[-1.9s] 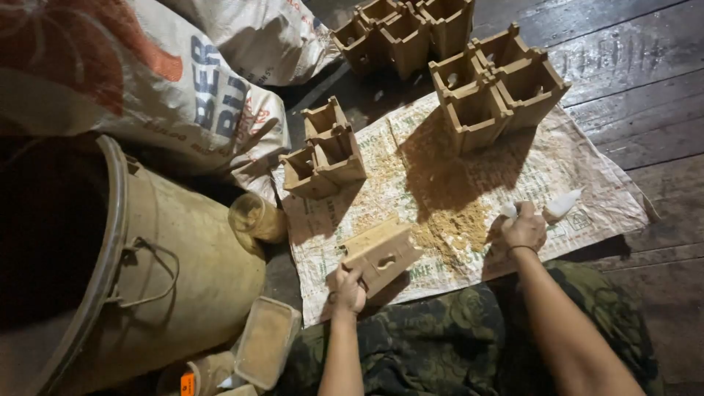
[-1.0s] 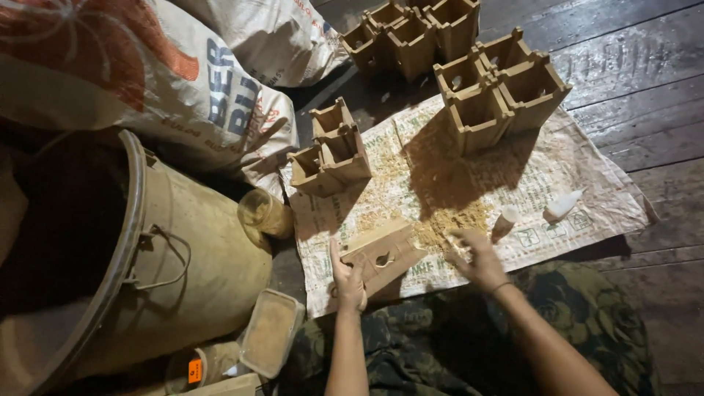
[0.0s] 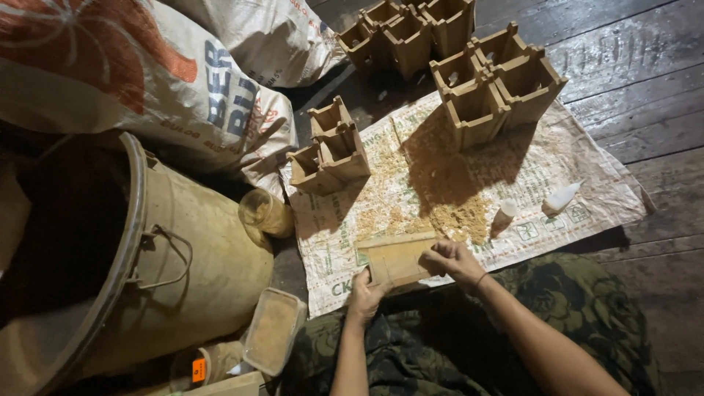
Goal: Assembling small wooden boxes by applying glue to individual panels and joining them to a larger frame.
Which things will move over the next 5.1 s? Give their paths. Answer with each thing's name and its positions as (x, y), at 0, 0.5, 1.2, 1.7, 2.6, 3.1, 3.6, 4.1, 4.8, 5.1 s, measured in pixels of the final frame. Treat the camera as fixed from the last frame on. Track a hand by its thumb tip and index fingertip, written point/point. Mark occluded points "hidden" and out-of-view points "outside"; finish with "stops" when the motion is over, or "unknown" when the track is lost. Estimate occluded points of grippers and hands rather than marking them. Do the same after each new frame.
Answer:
wooden box with cut-out hole: (398, 259) (368, 254) (379, 249) (390, 250) stops
left hand: (396, 281)/(387, 269) (363, 279)/(343, 278) (379, 284)/(362, 274) (384, 285)/(371, 272) (386, 285)/(374, 274) (387, 286)/(375, 274) (388, 287)/(376, 269) (388, 281)/(374, 273) (384, 280)/(375, 268) (384, 282)/(376, 268)
right hand: (419, 252)/(426, 262) (461, 226)/(456, 216) (434, 235)/(433, 231) (411, 255)/(414, 244) (418, 255)/(420, 238) (414, 260)/(418, 242) (414, 256)/(418, 240) (462, 241)/(465, 238) (406, 260)/(415, 245) (407, 259)/(418, 245)

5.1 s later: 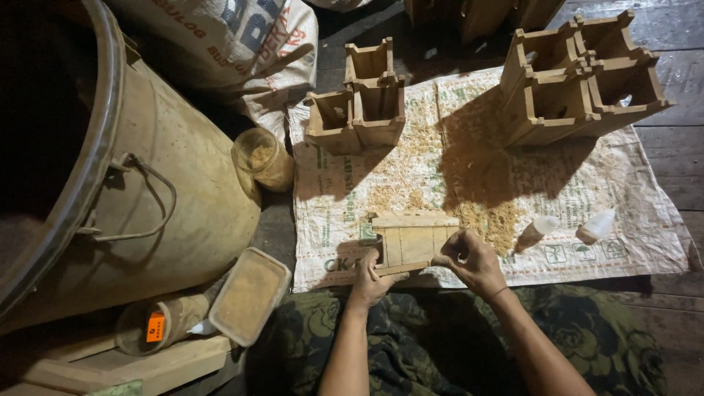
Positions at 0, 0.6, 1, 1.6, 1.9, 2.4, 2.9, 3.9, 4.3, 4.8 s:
wooden box with cut-out hole: (415, 242) (413, 242) (415, 243) (417, 241) (406, 238) (408, 236) stops
right hand: (435, 262)/(450, 248) (431, 257)/(443, 251) (436, 256)/(448, 250) (429, 253)/(438, 247) (475, 237)/(478, 225) (477, 238)/(480, 237) (406, 269)/(406, 252) (491, 235)/(494, 219) (483, 233)/(489, 235) (414, 249)/(408, 246)

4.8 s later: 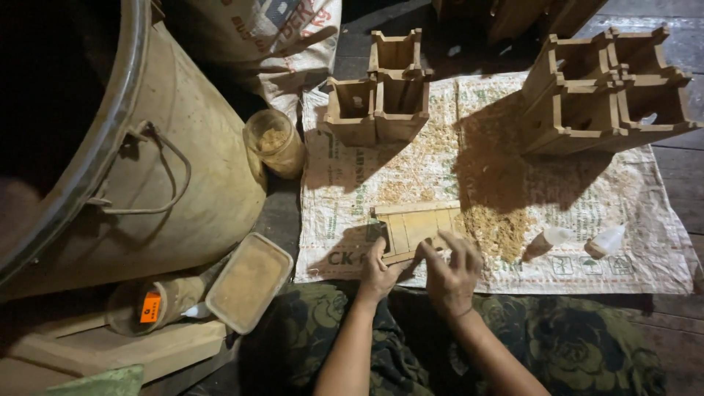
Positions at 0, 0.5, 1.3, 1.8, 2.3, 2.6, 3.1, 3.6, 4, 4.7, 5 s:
left hand: (402, 262)/(391, 249) (401, 262)/(392, 248) (410, 259)/(401, 246) (412, 259)/(396, 245) (412, 260)/(399, 246) (408, 254)/(408, 248) (401, 253)/(398, 249) stops
right hand: (428, 249)/(423, 245) (437, 257)/(422, 249) (443, 253)/(432, 252) (498, 247)/(497, 230) (480, 234)/(481, 239) (418, 255)/(408, 248) (417, 267)/(401, 254) (457, 246)/(451, 254) (501, 257)/(502, 239) (428, 245)/(431, 252) (401, 267)/(395, 259)

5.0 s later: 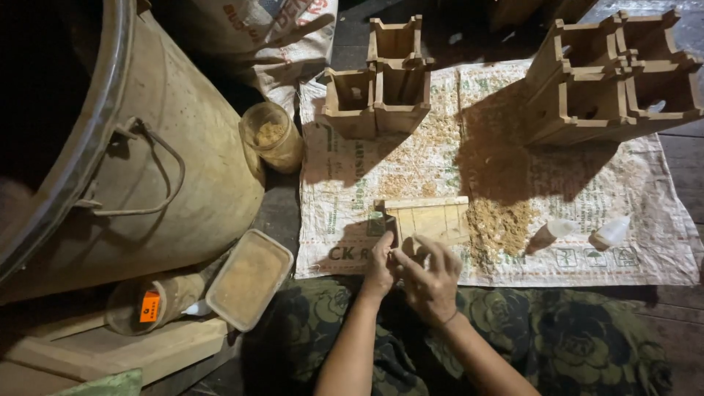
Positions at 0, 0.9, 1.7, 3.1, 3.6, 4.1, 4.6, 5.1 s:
wooden box with cut-out hole: (426, 224) (423, 225) (422, 224) (434, 234) (437, 233) (434, 232) (426, 226) (433, 232)
left hand: (407, 253)/(404, 242) (416, 254)/(407, 248) (417, 252)/(407, 239) (425, 261)/(418, 239) (423, 259)/(419, 241) (427, 256)/(416, 240) (416, 254)/(407, 240) (424, 258)/(415, 241)
right hand: (403, 262)/(397, 254) (418, 264)/(417, 246) (426, 257)/(430, 237) (453, 256)/(473, 231) (464, 241)/(474, 232) (496, 230)/(494, 223) (492, 242)/(492, 239) (466, 253)/(467, 249)

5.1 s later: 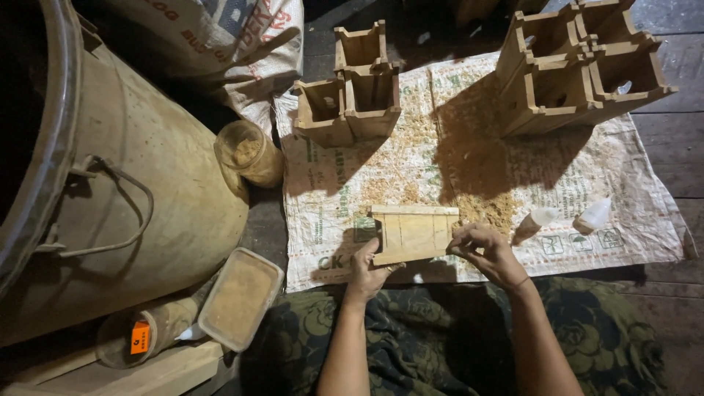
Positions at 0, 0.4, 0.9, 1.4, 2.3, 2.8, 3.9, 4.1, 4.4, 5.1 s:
left hand: (408, 260)/(397, 244) (408, 260)/(400, 243) (407, 259)/(401, 243) (413, 259)/(403, 244) (408, 258)/(399, 244) (400, 261)/(392, 244) (407, 258)/(399, 244) (396, 258)/(388, 247) (390, 259)/(382, 248) (390, 259)/(381, 248)
right hand: (449, 251)/(449, 247) (453, 249)/(455, 238) (437, 254)/(453, 235) (441, 252)/(447, 231) (481, 241)/(482, 237) (455, 245)/(455, 230) (488, 242)/(489, 241) (480, 236)/(485, 237) (423, 243)/(418, 245) (430, 256)/(412, 247)

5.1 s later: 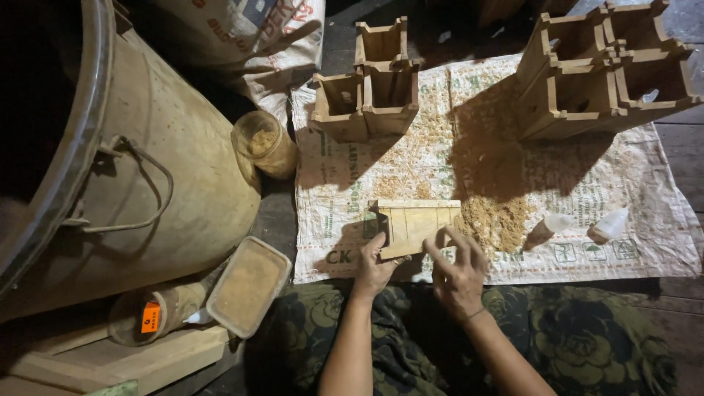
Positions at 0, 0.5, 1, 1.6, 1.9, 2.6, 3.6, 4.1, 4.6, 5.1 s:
right hand: (441, 256)/(424, 245) (452, 244)/(442, 247) (503, 247)/(507, 246) (395, 269)/(389, 259) (404, 270)/(387, 257) (492, 250)/(495, 249) (436, 261)/(423, 251) (444, 261)/(431, 259) (445, 256)/(421, 245) (447, 257)/(437, 263)

